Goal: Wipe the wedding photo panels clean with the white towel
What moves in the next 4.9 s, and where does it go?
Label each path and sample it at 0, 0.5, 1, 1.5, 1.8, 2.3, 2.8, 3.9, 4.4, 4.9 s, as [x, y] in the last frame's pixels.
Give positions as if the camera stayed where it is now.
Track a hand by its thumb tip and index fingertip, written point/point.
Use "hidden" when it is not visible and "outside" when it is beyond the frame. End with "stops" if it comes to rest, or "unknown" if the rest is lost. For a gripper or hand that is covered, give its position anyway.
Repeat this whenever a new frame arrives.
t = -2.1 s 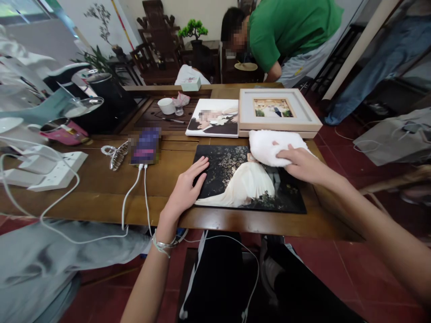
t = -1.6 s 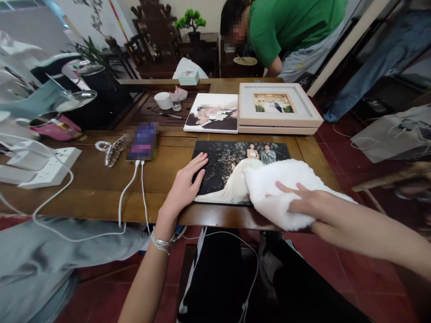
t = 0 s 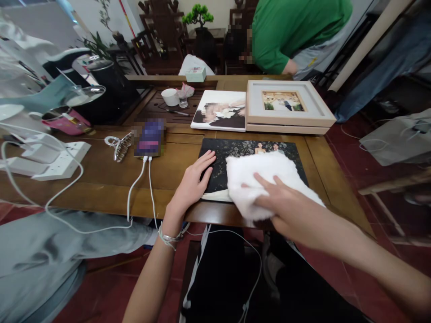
fluffy white towel: [266, 184] [267, 175] [258, 150] [255, 198] [254, 149] [257, 199] [254, 151] [229, 141] [291, 149] [297, 162]
left hand: [213, 168]/[220, 157] [213, 167]/[220, 158] [213, 167]/[220, 157] [212, 168]/[220, 158] [213, 167]/[220, 157] [213, 167]/[219, 157] [210, 164]/[215, 150] [215, 170]/[222, 162] stops
right hand: [281, 212]/[246, 204] [272, 205]/[245, 198] [263, 170]/[241, 163] [256, 232]/[233, 227] [257, 170]/[235, 162] [257, 233]/[228, 226] [250, 173]/[231, 163] [233, 156]/[212, 154] [307, 171]/[287, 169] [320, 183]/[296, 179]

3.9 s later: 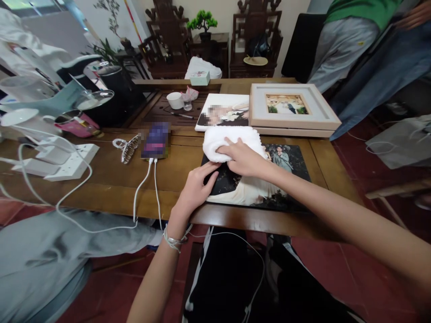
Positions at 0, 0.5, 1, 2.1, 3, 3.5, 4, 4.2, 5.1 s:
fluffy white towel: [233, 144] [294, 152] [300, 166] [290, 152] [276, 161] [260, 158] [262, 209] [259, 185] [270, 153]
left hand: [218, 173]/[225, 165] [218, 173]/[226, 163] [219, 173]/[225, 163] [219, 173]/[224, 162] [219, 172]/[225, 161] [219, 172]/[225, 161] [217, 172]/[225, 158] [217, 172]/[224, 158] [216, 167]/[222, 154]
right hand: [236, 159]/[216, 157] [312, 175]/[291, 172] [325, 187]/[300, 183] [297, 175]/[277, 167] [284, 190]/[257, 181] [274, 181]/[246, 178] [272, 245]/[240, 238] [275, 216]/[240, 210] [269, 175]/[249, 165]

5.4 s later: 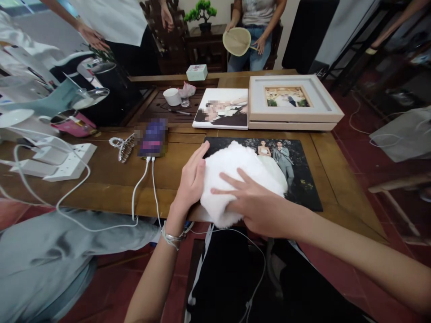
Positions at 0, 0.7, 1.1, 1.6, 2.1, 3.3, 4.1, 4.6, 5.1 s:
fluffy white towel: [240, 181] [229, 140] [269, 143] [312, 197] [296, 147] [307, 191] [281, 189] [280, 160] [265, 151]
left hand: [204, 159]/[212, 144] [218, 168]/[222, 157] stops
right hand: [250, 207]/[226, 212] [233, 156]/[217, 156] [281, 162]/[271, 163] [347, 231]/[312, 222] [310, 165]/[297, 164] [347, 218]/[319, 213] [315, 218]/[282, 222] [290, 191]/[262, 185] [279, 174]/[252, 169]

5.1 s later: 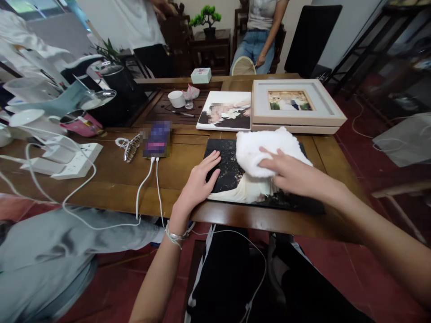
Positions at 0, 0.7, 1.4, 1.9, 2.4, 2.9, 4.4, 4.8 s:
fluffy white towel: [268, 153] [271, 169] [260, 190] [271, 155] [270, 151] [263, 198] [252, 198] [237, 140]
left hand: [221, 170]/[225, 158] [221, 170]/[226, 159] [220, 170]/[226, 159] [220, 169]/[226, 158] [220, 170]/[225, 159] [220, 169]/[225, 158] [210, 168]/[219, 151] [222, 173]/[226, 161]
right hand: [281, 176]/[255, 171] [276, 195]/[247, 186] [268, 221]/[246, 222] [269, 180]/[248, 171] [272, 174]/[251, 165] [265, 228]/[241, 226] [252, 226]/[228, 223] [236, 158]/[218, 150]

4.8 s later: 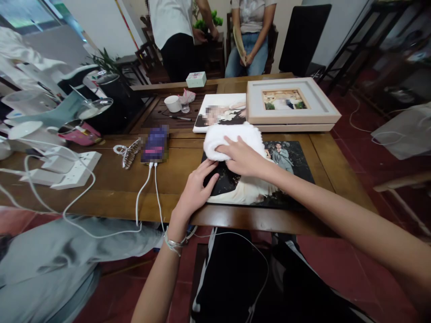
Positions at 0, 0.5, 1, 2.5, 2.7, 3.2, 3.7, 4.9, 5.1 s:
fluffy white towel: [234, 142] [286, 142] [303, 187] [293, 143] [302, 170] [293, 150] [317, 224] [272, 149] [280, 191]
right hand: [233, 159]/[215, 152] [292, 160]/[273, 156] [338, 213]/[308, 213] [301, 166]/[279, 161] [322, 198]/[296, 194] [305, 173]/[281, 166] [338, 259]/[309, 254] [273, 173]/[251, 164] [280, 224]/[254, 213]

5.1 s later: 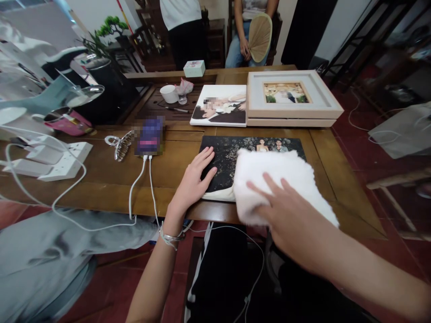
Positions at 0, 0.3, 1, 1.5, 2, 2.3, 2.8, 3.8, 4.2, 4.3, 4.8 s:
fluffy white towel: [277, 187] [265, 165] [255, 189] [250, 151] [268, 153] [242, 157] [268, 149] [301, 153] [298, 177] [291, 150] [303, 205]
left hand: [217, 168]/[219, 153] [216, 167]/[220, 153] [213, 166]/[220, 153] [212, 165]/[219, 153] [213, 166]/[220, 152] [203, 162]/[208, 141] [218, 168]/[225, 158] [217, 168]/[222, 154] stops
right hand: [276, 219]/[250, 208] [266, 193]/[238, 184] [257, 221]/[229, 213] [243, 176]/[224, 166] [263, 178]/[242, 165] [242, 182]/[223, 178] [279, 176]/[257, 176] [318, 181]/[294, 176] [324, 206]/[295, 202] [307, 172]/[281, 168] [325, 238]/[298, 237]

